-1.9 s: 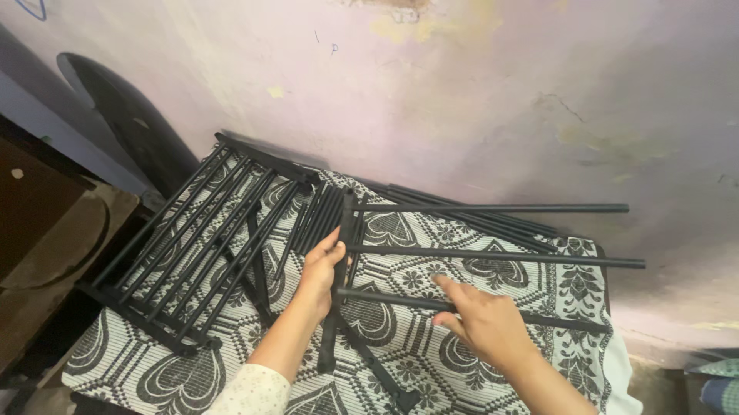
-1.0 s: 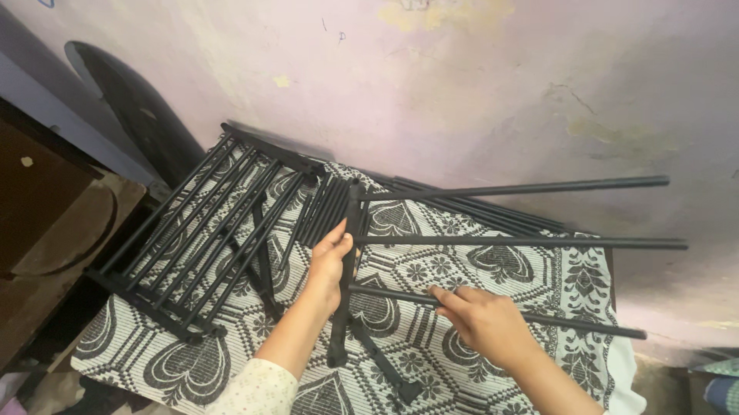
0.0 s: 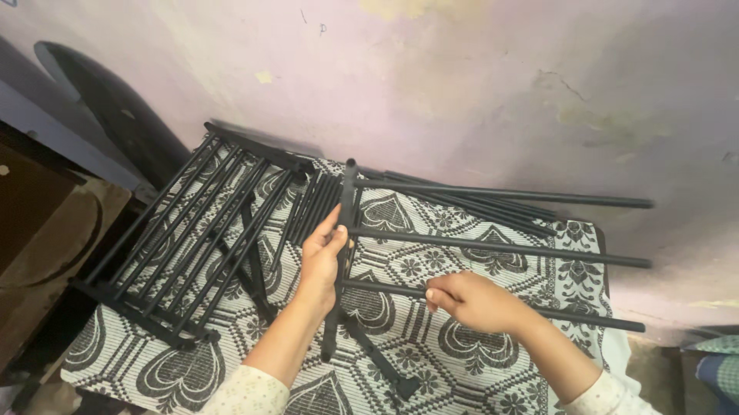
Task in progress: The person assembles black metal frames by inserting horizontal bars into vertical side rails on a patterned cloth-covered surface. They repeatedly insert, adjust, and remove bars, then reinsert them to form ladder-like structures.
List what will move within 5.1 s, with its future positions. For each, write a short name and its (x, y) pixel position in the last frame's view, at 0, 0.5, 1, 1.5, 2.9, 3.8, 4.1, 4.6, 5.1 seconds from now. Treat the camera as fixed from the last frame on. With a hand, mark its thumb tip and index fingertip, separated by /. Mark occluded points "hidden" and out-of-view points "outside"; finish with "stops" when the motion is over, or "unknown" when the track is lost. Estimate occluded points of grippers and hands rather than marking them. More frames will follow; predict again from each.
black ladder-like frame (side rail with bars): (450, 242) (442, 217) (433, 197) (439, 207) (448, 214) (450, 222) (418, 214) (386, 234) (413, 282)
long black metal bar: hidden hidden hidden (474, 191) (493, 309) (518, 318) (527, 318) (533, 377) outside
black side rail: (376, 355) (376, 355) (376, 355) (376, 355) (376, 355) (376, 355) (376, 355) (388, 321) (517, 350)
left hand: (345, 228)/(344, 207) (333, 239)/(340, 252) (324, 228)/(338, 241) (331, 233)/(345, 244) (331, 229)/(345, 244) (324, 232)/(335, 247) (293, 232)/(307, 246) (268, 258)/(286, 272) (296, 289)/(310, 303)
right hand: (425, 294)/(433, 308) (428, 277)/(420, 261) (480, 275)/(498, 251) (480, 229)/(484, 217) (490, 326)/(455, 298) (464, 319)/(456, 309) (411, 344)/(404, 332) (424, 361)/(431, 346) (573, 389)/(565, 364)

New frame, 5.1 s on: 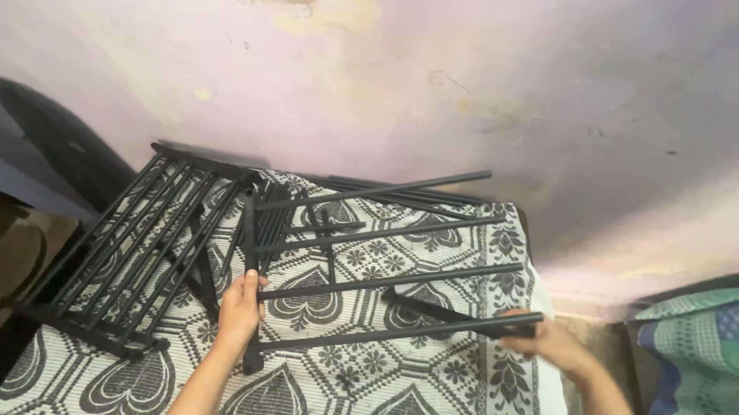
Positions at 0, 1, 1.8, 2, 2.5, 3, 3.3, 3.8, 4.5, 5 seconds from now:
black ladder-like frame (side rail with bars): (358, 259) (348, 306) (390, 324) (390, 324) (400, 325) (409, 323) (410, 323) (416, 324) (409, 325) (400, 330)
long black metal bar: (398, 333) (358, 357) (506, 339) (506, 339) (504, 343) (481, 324) (470, 322) (451, 321) (430, 322) (417, 329)
black side rail: (456, 317) (453, 315) (525, 335) (528, 339) (534, 345) (538, 337) (545, 338) (548, 341) (537, 340) (519, 336)
left hand: (252, 273)/(267, 287) (255, 299)/(265, 312) (365, 301)/(355, 293) (456, 297)/(454, 275) (484, 287)/(487, 278) (489, 284)/(495, 272) (492, 284)/(498, 273) (494, 284)/(500, 274) (491, 285)/(497, 275) (477, 286)/(479, 277)
right hand: (505, 347)/(500, 327) (445, 317)/(470, 325) (521, 316)/(515, 311) (526, 319)/(521, 313) (534, 319)/(526, 310) (536, 309)/(537, 294) (538, 310)/(540, 293) (539, 311)/(541, 294) (530, 314)/(536, 293) (514, 334)/(517, 311)

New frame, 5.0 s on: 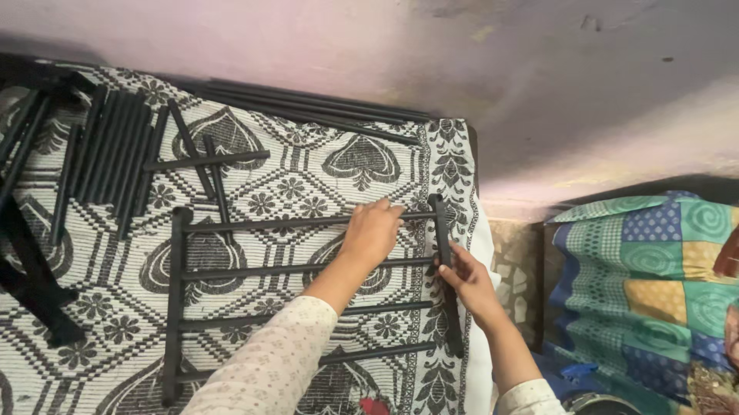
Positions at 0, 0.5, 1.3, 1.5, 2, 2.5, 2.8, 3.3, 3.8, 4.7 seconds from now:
black ladder-like frame (side rail with bars): (309, 292) (303, 292) (303, 292) (303, 291) (302, 287) (300, 290) (302, 287) (303, 283) stops
long black metal bar: (314, 361) (305, 350) (309, 343) (309, 342) (301, 343) (303, 355) (308, 353) (312, 350) (307, 351) (311, 344)
black side rail: (447, 274) (439, 277) (432, 276) (432, 276) (430, 271) (428, 275) (430, 268) (431, 263) stops
left hand: (400, 223)/(402, 211) (397, 267)/(398, 259) (389, 265)/(398, 260) (386, 265)/(396, 259) (390, 259)/(396, 252) (381, 315)/(391, 301) (394, 307)/(396, 302) (392, 298)/(400, 288) (385, 297)/(400, 285) (397, 335)/(406, 325)
right hand: (440, 268)/(444, 241) (435, 263)/(432, 248) (428, 264)/(426, 246) (428, 262)/(425, 245) (426, 259)/(424, 240) (431, 297)/(432, 281) (436, 288)/(432, 273) (437, 284)/(429, 271) (433, 284)/(430, 268) (438, 304)/(432, 293)

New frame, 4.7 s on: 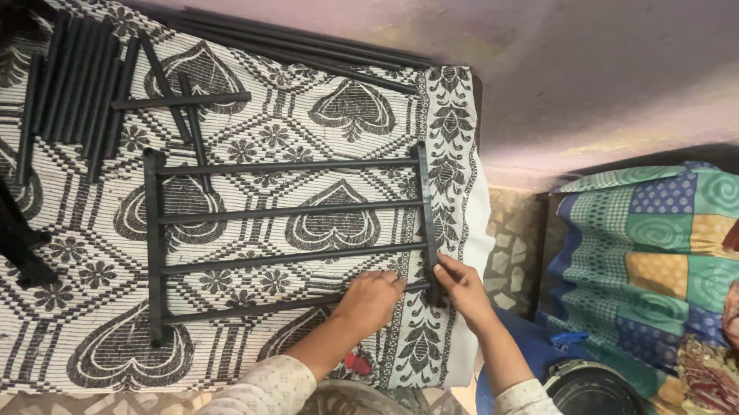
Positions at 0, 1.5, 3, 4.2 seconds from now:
black ladder-like frame (side rail with bars): (291, 234) (289, 225) (291, 223) (304, 213)
long black metal bar: (296, 303) (298, 298) (299, 295) (314, 295)
black side rail: (428, 224) (429, 208) (429, 207) (451, 207)
left hand: (391, 297)/(401, 287) (405, 286)/(408, 277) (396, 285)/(409, 272) (134, 229)/(131, 200)
right hand: (437, 268)/(431, 256) (449, 248)/(436, 235) (445, 247)/(433, 233) (458, 198)/(454, 175)

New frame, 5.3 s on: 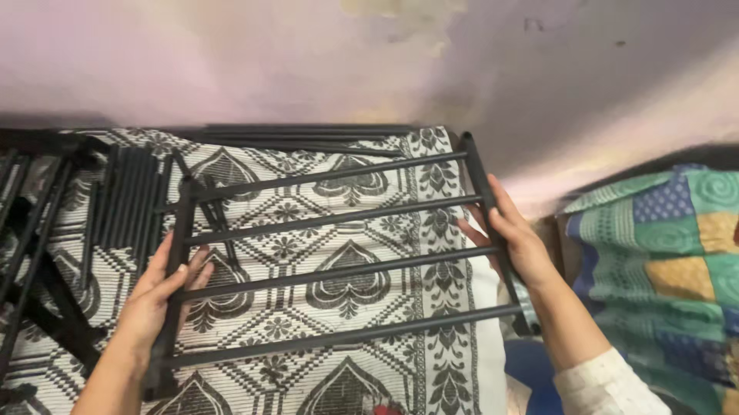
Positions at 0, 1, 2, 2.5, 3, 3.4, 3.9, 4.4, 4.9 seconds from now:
black ladder-like frame (side rail with bars): (341, 246) (336, 246) (329, 281) (328, 275) (327, 277) (323, 279) (312, 292) (307, 296) (314, 285)
long black metal bar: (344, 337) (331, 336) (335, 347) (332, 342) (330, 344) (324, 346) (319, 359) (316, 361) (324, 360)
black side rail: (497, 231) (491, 242) (454, 272) (453, 264) (452, 265) (447, 272) (434, 267) (426, 272) (446, 263)
left hand: (184, 267)/(179, 231) (187, 271)/(178, 226) (421, 345)/(437, 331) (420, 341)/(437, 323) (427, 338)/(443, 324) (415, 347)/(441, 328) (419, 345)/(431, 331) (196, 323)/(173, 295) (171, 315)/(171, 288)
right hand: (496, 210)/(489, 177) (484, 225)/(480, 190) (463, 297)/(458, 284) (467, 291)/(455, 280) (468, 289)/(455, 276) (464, 289)/(450, 280) (452, 290)/(441, 279) (446, 274)/(437, 262) (443, 250)/(443, 235)

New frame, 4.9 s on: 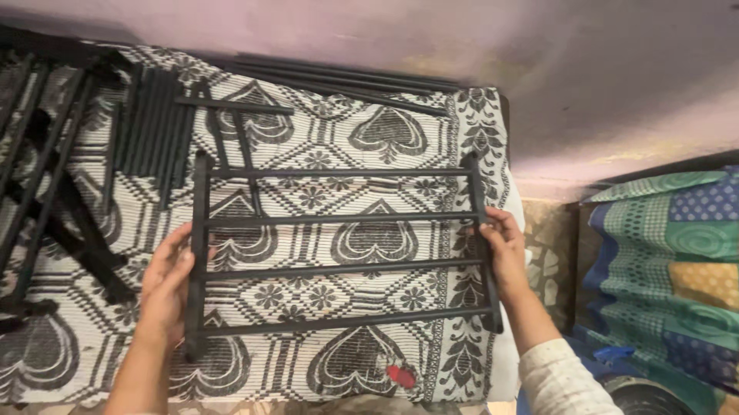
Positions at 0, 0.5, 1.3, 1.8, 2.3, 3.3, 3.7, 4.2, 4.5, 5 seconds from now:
black ladder-like frame (side rail with bars): (343, 243) (379, 231) (374, 266) (355, 279) (354, 278) (350, 276) (346, 261) (352, 257) (340, 273) (337, 271)
long black metal bar: (346, 320) (377, 316) (374, 337) (359, 343) (356, 343) (351, 341) (342, 343) (350, 324) (347, 339) (347, 336)
black side rail: (484, 240) (529, 241) (506, 271) (492, 280) (489, 274) (473, 272) (495, 263) (478, 262) (470, 268) (467, 266)
left hand: (195, 255)/(194, 226) (214, 224)/(214, 191) (309, 232)/(276, 199) (459, 214)/(473, 202) (454, 217)/(468, 206) (228, 231)/(211, 203) (199, 236)/(186, 194) (293, 211)/(265, 176) (434, 216)/(447, 193) (445, 207)/(450, 201)
right hand: (484, 226)/(484, 209) (541, 213)/(534, 181) (508, 237)/(509, 212) (499, 239)/(499, 219) (493, 233)/(495, 210) (468, 233)/(479, 204) (498, 213)/(499, 184) (484, 212)/(488, 194) (473, 215)/(472, 198) (469, 214)/(468, 197)

